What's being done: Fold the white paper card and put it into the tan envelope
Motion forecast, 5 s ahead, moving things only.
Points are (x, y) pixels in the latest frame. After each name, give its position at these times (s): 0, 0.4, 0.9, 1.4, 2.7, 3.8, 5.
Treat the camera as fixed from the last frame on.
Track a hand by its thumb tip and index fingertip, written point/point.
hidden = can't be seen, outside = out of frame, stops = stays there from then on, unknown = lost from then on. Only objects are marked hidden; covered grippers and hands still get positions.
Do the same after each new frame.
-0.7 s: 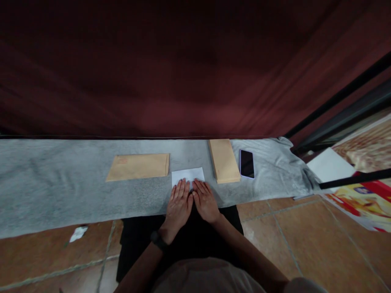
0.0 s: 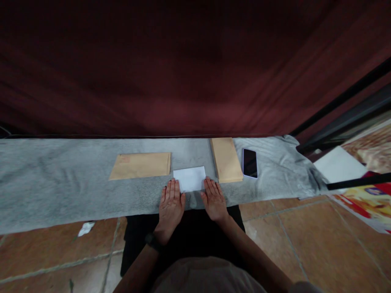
left hand: (182, 195)/(178, 181) (191, 188)/(193, 175) (185, 186)/(181, 173) (185, 186)/(183, 173) (190, 197)/(193, 184) (189, 195)/(191, 180) (192, 185)/(194, 172)
right hand: (202, 193)/(204, 181) (192, 185)/(191, 174) (198, 182)/(200, 171) (187, 185)/(186, 174) (200, 191)/(194, 189) (192, 193)/(193, 180) (196, 182)/(195, 172)

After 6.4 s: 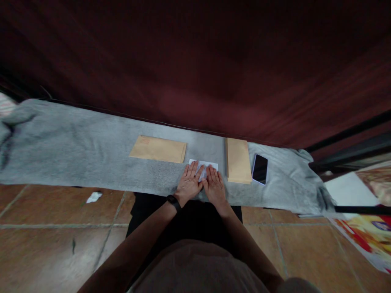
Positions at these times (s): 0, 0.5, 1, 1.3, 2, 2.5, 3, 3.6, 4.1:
left hand: (202, 180)/(203, 166) (197, 185)/(192, 168) (201, 194)/(202, 179) (199, 193)/(201, 179) (209, 184)/(208, 170) (199, 181)/(198, 168) (202, 179)/(204, 167) stops
right hand: (204, 180)/(207, 169) (207, 181)/(212, 169) (206, 183)/(208, 171) (203, 192)/(206, 179) (212, 193)/(213, 181) (207, 182)/(207, 172) (207, 175)/(207, 166) stops

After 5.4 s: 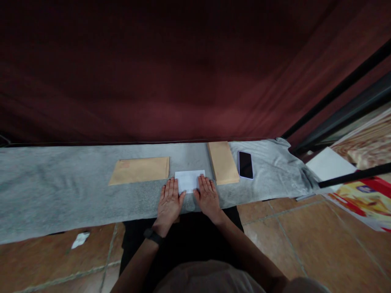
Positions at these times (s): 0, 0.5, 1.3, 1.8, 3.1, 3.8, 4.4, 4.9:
left hand: (183, 193)/(176, 180) (191, 203)/(188, 188) (188, 209)/(182, 192) (190, 208)/(183, 192) (180, 195)/(187, 186) (179, 182)/(174, 183) (180, 184)/(177, 173) (196, 191)/(192, 179)
right hand: (195, 191)/(199, 178) (197, 191)/(197, 179) (198, 202)/(199, 188) (198, 203)/(199, 188) (198, 199)/(199, 186) (205, 179)/(204, 181) (194, 191)/(193, 179) (195, 194)/(194, 182)

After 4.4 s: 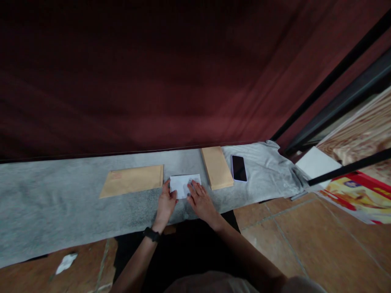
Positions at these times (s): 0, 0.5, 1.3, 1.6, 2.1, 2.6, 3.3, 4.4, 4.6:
tan envelope: (133, 180) (133, 180) (133, 180) (133, 180) (133, 180) (133, 180) (133, 180) (156, 189) (158, 189)
left hand: (175, 192)/(172, 181) (191, 198)/(188, 186) (190, 207)/(186, 191) (188, 208)/(186, 194) (190, 209)/(186, 193) (190, 208)/(184, 191) (157, 193)/(143, 181) (164, 203)/(153, 175) (166, 197)/(160, 175)
right hand: (189, 198)/(188, 186) (191, 201)/(189, 189) (196, 202)/(197, 188) (184, 198)/(180, 190) (185, 192)/(184, 183) (193, 198)/(192, 185) (172, 179)/(171, 174) (178, 187)/(178, 187) (185, 182)/(185, 182)

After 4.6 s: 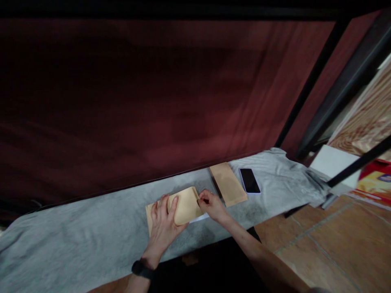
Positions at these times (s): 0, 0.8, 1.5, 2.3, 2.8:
tan envelope: (175, 211) (182, 207) (186, 209) (193, 209) (194, 213)
left hand: (183, 218)/(176, 197) (190, 213)/(191, 195) (196, 220)/(199, 199) (193, 222)/(201, 208) (186, 221)/(190, 210)
right hand: (199, 201)/(199, 201) (206, 201)/(207, 201) (209, 207)/(205, 208) (209, 216)/(203, 214) (211, 224)/(201, 219)

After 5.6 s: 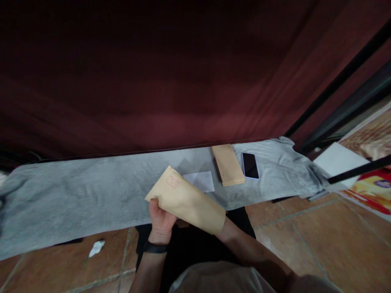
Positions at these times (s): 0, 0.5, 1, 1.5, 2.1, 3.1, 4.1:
white folded paper card: (199, 182) (199, 182) (199, 182) (198, 183) (205, 173) (195, 186) hidden
tan envelope: (186, 201) (183, 208) (167, 205) (159, 197) (159, 197) (170, 194) (189, 182)
left hand: (151, 198)/(164, 183) (182, 218)/(192, 197) (170, 212)/(172, 189) (168, 205)/(158, 183) (166, 207)/(158, 183) (178, 204)/(174, 180) (188, 196)/(178, 175)

